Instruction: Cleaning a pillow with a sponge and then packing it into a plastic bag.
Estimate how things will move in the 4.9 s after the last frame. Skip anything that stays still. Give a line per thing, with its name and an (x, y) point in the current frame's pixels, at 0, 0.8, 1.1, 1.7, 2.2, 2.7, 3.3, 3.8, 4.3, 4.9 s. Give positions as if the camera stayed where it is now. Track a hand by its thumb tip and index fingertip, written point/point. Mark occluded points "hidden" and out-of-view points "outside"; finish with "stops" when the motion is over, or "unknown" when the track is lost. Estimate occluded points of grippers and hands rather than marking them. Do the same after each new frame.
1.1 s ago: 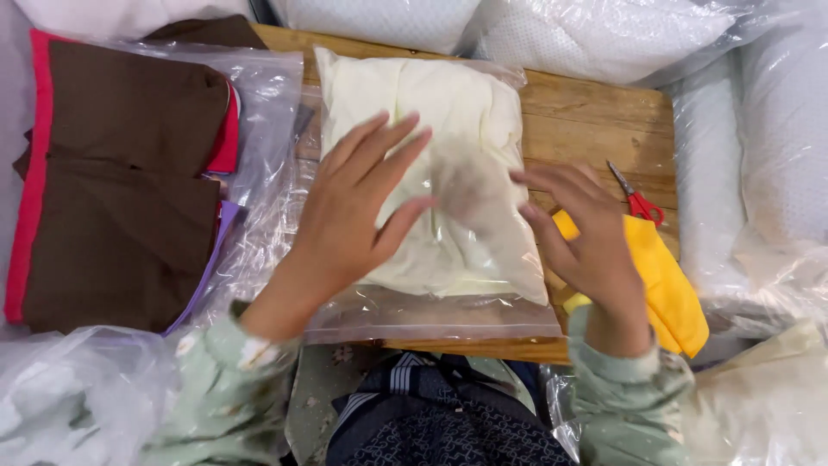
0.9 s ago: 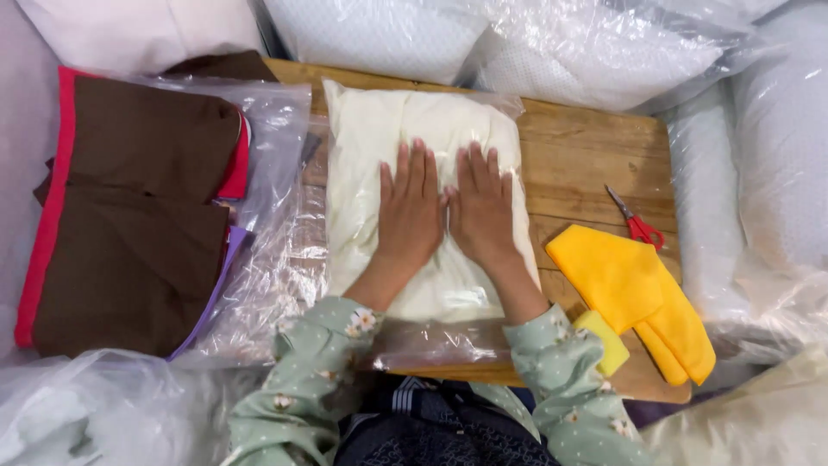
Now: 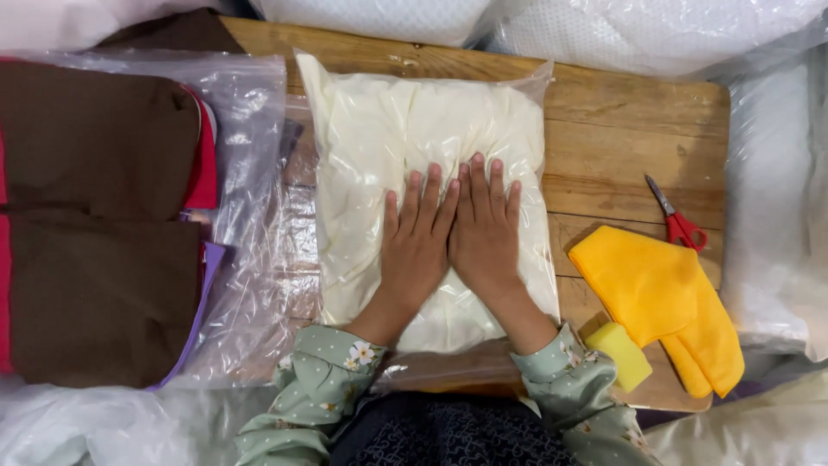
cream pillow in clear zip bag: (433, 214) (434, 210) (433, 214) (430, 222) (432, 209) (436, 217) (464, 68) (455, 269) (453, 265) (452, 255)
left hand: (443, 218)/(458, 182) (445, 279)/(428, 232) (444, 277)/(428, 229) (458, 173)/(446, 120) (450, 164)/(440, 121) (374, 171)/(348, 136) (281, 177)/(220, 118) (349, 274)/(348, 280) (470, 337)/(448, 278) (464, 331)/(441, 272)
right hand: (457, 212)/(464, 169) (452, 276)/(457, 230) (452, 273)/(454, 227) (461, 168)/(455, 124) (449, 165)/(444, 123) (535, 162)/(542, 137) (641, 170)/(723, 98) (559, 313)/(555, 297) (464, 327)/(455, 280) (465, 324)/(451, 277)

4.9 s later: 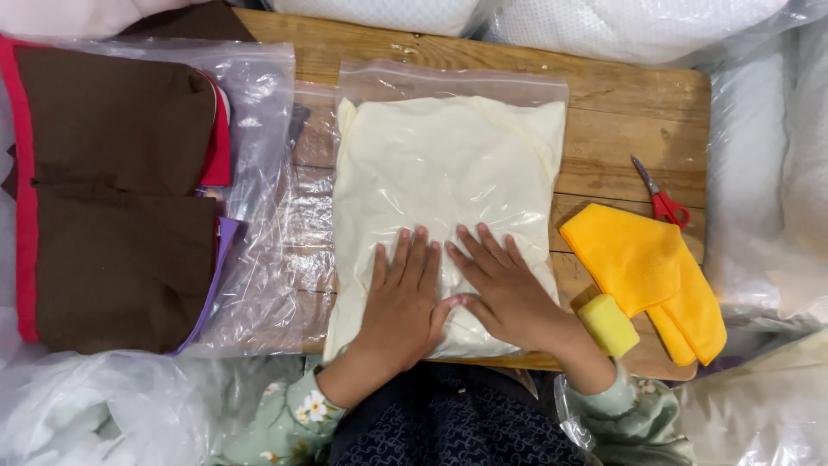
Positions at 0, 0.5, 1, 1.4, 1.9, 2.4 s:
cream pillow in clear zip bag: (448, 225) (444, 227) (444, 226) (446, 223) (439, 218) (457, 246)
left hand: (459, 295)/(437, 242) (464, 218)/(459, 172) (464, 213)/(456, 172) (465, 173)/(432, 133) (459, 172)/(431, 130) (381, 257)/(354, 214)
right hand: (459, 290)/(447, 248) (456, 220)/(448, 183) (458, 217)/(448, 188) (468, 176)/(473, 138) (466, 174)/(469, 136) (535, 264)/(577, 231)

